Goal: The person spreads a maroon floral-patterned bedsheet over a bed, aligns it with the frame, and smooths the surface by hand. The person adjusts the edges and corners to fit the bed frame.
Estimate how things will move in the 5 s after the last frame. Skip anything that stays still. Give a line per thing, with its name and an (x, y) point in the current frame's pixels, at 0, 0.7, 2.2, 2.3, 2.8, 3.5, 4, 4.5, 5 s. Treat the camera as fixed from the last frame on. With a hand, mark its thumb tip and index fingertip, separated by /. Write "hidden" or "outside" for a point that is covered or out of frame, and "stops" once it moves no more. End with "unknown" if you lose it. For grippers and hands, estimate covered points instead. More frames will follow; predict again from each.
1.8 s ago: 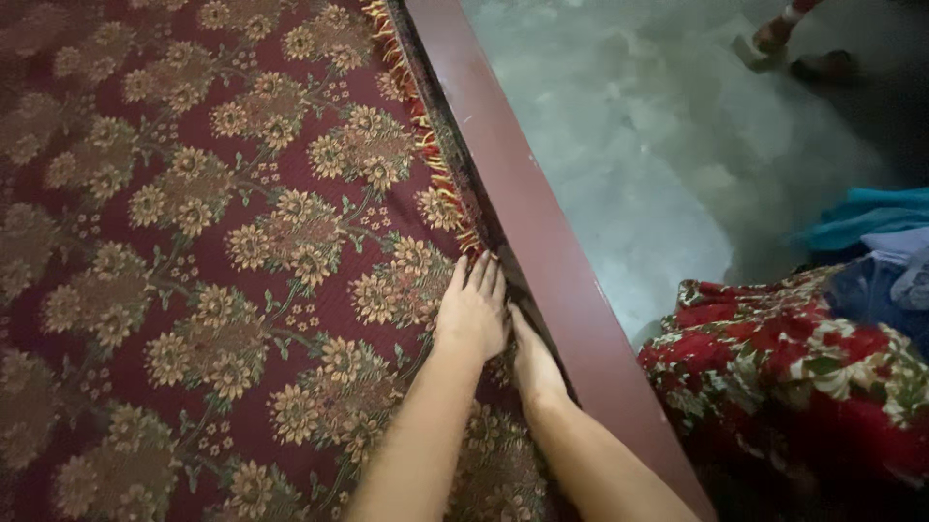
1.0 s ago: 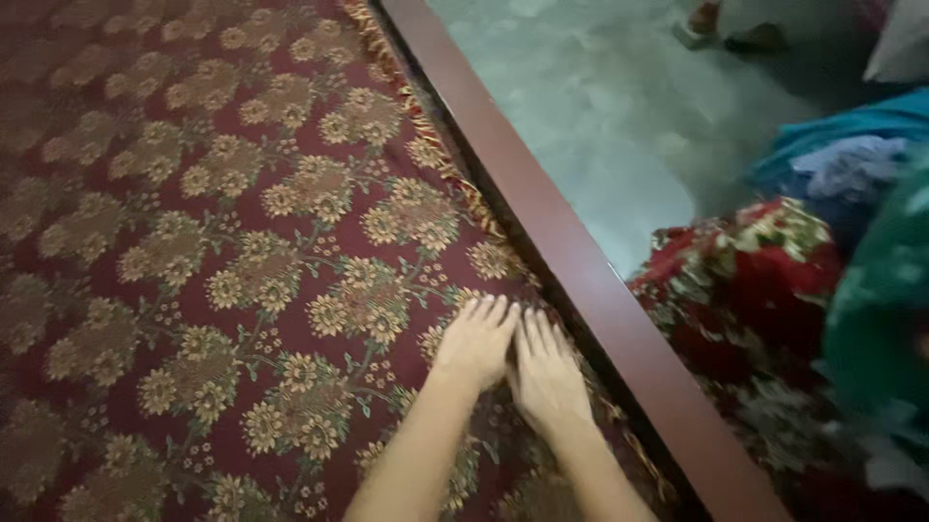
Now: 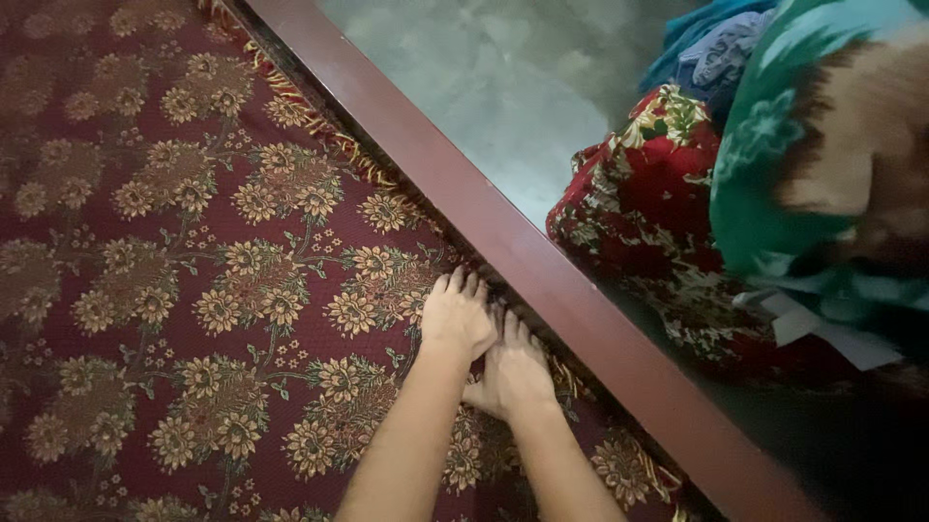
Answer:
maroon floral bedsheet: (225, 297) (228, 372) (301, 382) (303, 384) (342, 436) (385, 402) (390, 415) (407, 432) (400, 424)
left hand: (492, 306)/(477, 275) (495, 365)/(504, 320) (556, 389)/(557, 352) (560, 387)/(561, 352) (605, 499)/(648, 454) (599, 515)/(637, 468) (635, 490)/(665, 474) outside/(692, 498) (674, 513)/(673, 491)
right hand: (451, 388)/(504, 308) (489, 437)/(526, 359) (532, 475)/(565, 402) (534, 474)/(565, 411) outside/(667, 511) outside/(662, 490) outside/(670, 496) outside outside/(710, 501)

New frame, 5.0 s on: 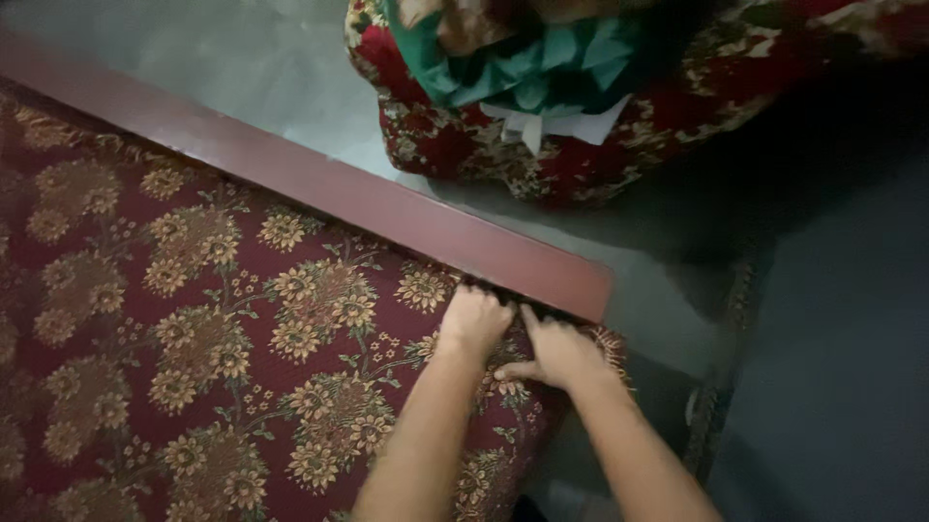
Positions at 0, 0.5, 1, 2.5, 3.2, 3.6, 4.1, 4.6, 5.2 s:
maroon floral bedsheet: (218, 341) (177, 364) (159, 348) outside outside outside outside outside outside
left hand: (501, 320)/(502, 307) (477, 344)/(497, 303) (396, 312)/(364, 232) (262, 319)/(230, 264) (176, 229)/(141, 194) (154, 187)/(121, 165) (170, 185)/(133, 154) (166, 179)/(144, 148) (157, 190)/(95, 128)
right hand: (500, 381)/(527, 300) (499, 340)/(506, 309) (418, 343)/(406, 256) (349, 297)/(346, 248) (205, 230)/(183, 176) (172, 230)/(137, 154) (164, 235)/(140, 156) (190, 233)/(170, 171) (208, 240)/(184, 177)

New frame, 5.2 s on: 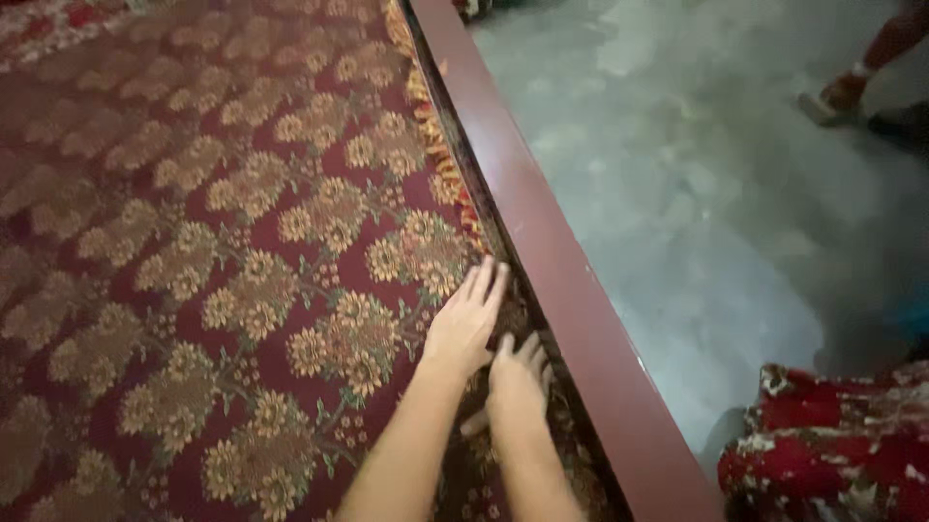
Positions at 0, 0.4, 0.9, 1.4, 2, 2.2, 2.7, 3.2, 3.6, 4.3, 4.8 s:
maroon floral bedsheet: (239, 261) (244, 256) (246, 270) (253, 286) (192, 360) (146, 403) (160, 296) stops
left hand: (487, 350)/(497, 268) (476, 352)/(488, 246) (474, 336)/(491, 257) (467, 338)/(491, 261) (491, 349)/(480, 309) (479, 425)/(471, 371) outside/(334, 498) outside unknown
right hand: (481, 428)/(513, 339) (468, 439)/(506, 340) (472, 453)/(498, 317) (473, 461)/(494, 331) (506, 390)/(503, 343) (486, 434)/(487, 378) outside/(443, 514) outside outside unknown

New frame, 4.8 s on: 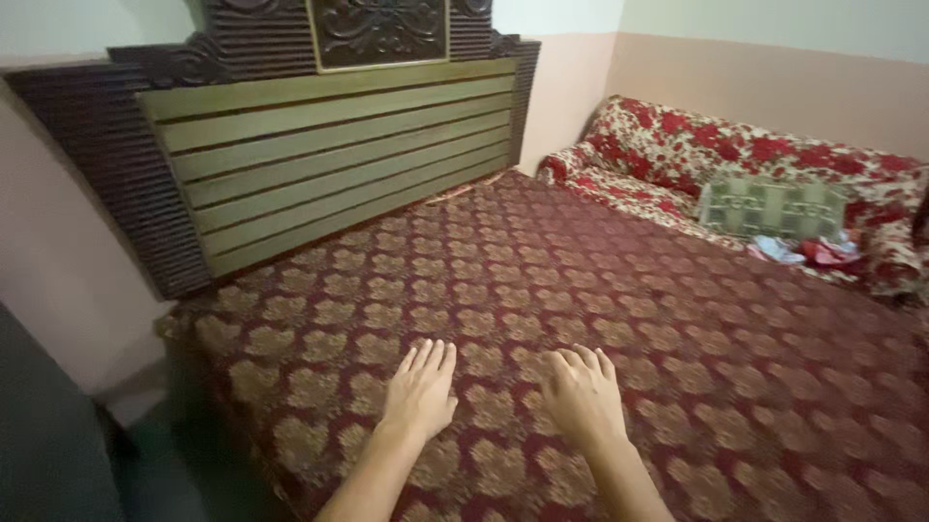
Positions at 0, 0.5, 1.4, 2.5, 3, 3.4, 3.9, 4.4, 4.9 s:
maroon floral bedsheet: (559, 341) (559, 341) (559, 341) (559, 341) (368, 329) (358, 326) (352, 325) (340, 319) (384, 297)
left hand: (454, 399)/(449, 342) (419, 430)/(403, 382) (313, 424)/(301, 383) (289, 404)/(296, 382) (275, 365)/(259, 351) (265, 381)/(254, 361) (272, 373)/(241, 364) (260, 371)/(229, 367) (312, 357)/(307, 342)
right hand: (547, 376)/(552, 359) (499, 393)/(499, 367) (384, 348)/(387, 319) (327, 380)/(346, 360) (288, 362)/(304, 330) (275, 360)/(286, 336) (265, 370)/(278, 336) (268, 356)/(276, 330) (319, 347)/(331, 324)

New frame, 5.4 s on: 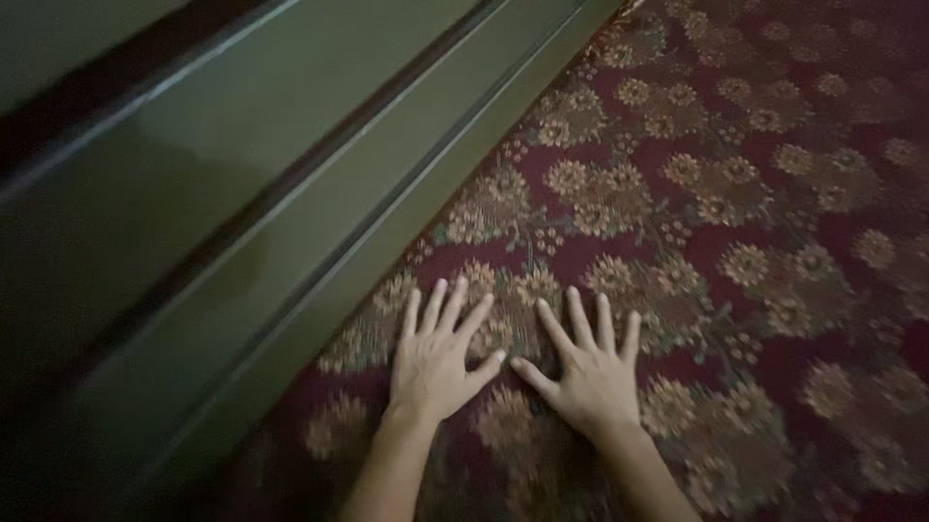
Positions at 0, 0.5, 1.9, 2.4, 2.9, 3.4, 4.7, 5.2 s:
maroon floral bedsheet: (668, 276) (689, 270) (698, 239) (688, 243) (655, 239) outside stops
left hand: (500, 353)/(484, 290) (436, 293)/(413, 276) (401, 299)/(391, 275) (396, 296)/(387, 273) (404, 241)/(393, 211) (451, 198)/(429, 164) (772, 433)/(883, 265) outside
right hand: (516, 364)/(546, 298) (443, 277)/(456, 229) (513, 126)/(559, 97) (502, 128)/(533, 98) (502, 119)/(528, 91) (524, 272)/(557, 226) outside unknown

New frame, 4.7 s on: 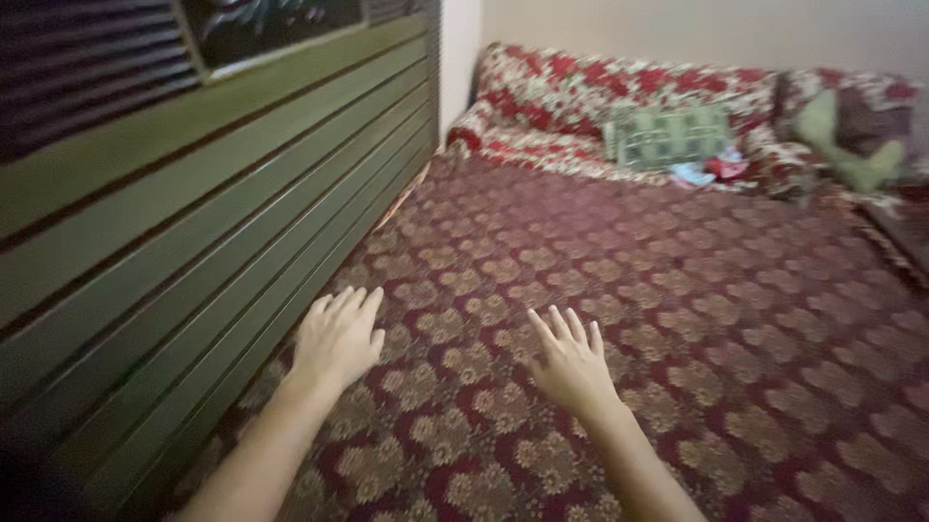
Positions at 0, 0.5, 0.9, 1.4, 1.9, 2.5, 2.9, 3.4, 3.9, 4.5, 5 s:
left hand: (379, 330)/(372, 287) (448, 274)/(453, 234) (578, 278)/(595, 239) (696, 322)/(717, 276) (918, 375)/outside outside outside outside outside outside outside
right hand: (531, 359)/(534, 307) (594, 314)/(608, 275) (687, 345)/(729, 315) (832, 396)/(897, 366) outside outside outside outside outside outside outside

